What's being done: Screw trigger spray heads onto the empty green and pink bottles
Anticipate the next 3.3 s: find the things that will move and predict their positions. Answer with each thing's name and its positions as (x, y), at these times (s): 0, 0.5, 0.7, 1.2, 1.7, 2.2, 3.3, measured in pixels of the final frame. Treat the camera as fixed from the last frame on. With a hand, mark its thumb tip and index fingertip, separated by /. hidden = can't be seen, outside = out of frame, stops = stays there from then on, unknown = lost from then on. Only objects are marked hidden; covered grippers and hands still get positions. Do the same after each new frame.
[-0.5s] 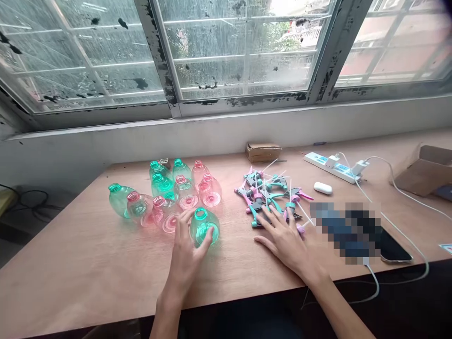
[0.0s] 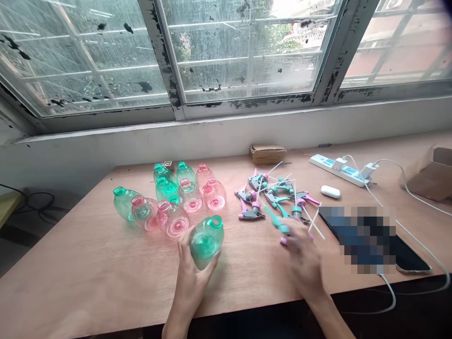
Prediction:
green translucent plastic bottle: (207, 241) (215, 244) (221, 245) (222, 246) (224, 246) (226, 254) (232, 265)
teal and gray trigger spray head: (290, 227) (326, 232) (284, 235) (318, 237) (269, 245) (276, 251) (283, 260)
left hand: (214, 249)/(196, 225) (210, 256)/(207, 230) (212, 257)/(212, 231) (209, 257)/(212, 232) (215, 256)/(208, 228) (221, 256)/(205, 230) (227, 275)/(209, 234)
right hand: (290, 235)/(278, 225) (341, 223)/(322, 225) (300, 227)/(288, 227) (332, 227)/(319, 231) (246, 253)/(245, 243) (251, 254)/(255, 255) (256, 263)/(258, 258)

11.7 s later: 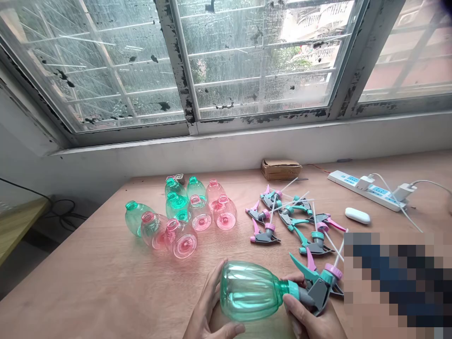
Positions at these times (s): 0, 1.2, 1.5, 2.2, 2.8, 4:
left hand: (239, 321)/(226, 264) (240, 322)/(221, 262) (242, 323)/(223, 263) (244, 337)/(219, 262) (242, 326)/(219, 263) (240, 319)/(221, 264)
right hand: (284, 291)/(285, 285) (280, 294)/(281, 288) (280, 297)/(280, 288) (279, 300)/(279, 294) (277, 304)/(277, 292) (281, 302)/(280, 291)

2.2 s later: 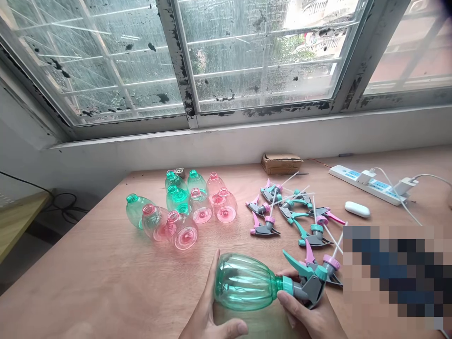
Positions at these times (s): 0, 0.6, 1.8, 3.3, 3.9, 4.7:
left hand: (243, 322)/(219, 253) (241, 312)/(218, 254) (239, 306)/(221, 255) (239, 306)/(221, 255) (241, 313)/(220, 254) (240, 301)/(220, 251)

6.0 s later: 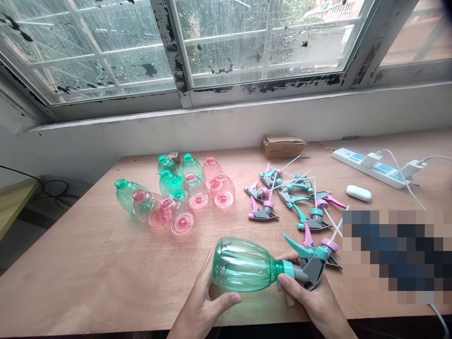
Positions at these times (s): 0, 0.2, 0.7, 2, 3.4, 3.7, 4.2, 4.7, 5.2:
left hand: (239, 290)/(225, 242) (240, 291)/(218, 238) (241, 291)/(217, 236) (239, 294)/(216, 239) (237, 293)/(219, 240) (234, 298)/(220, 241) (239, 299)/(218, 239) (238, 301)/(217, 242) (234, 295)/(219, 240)

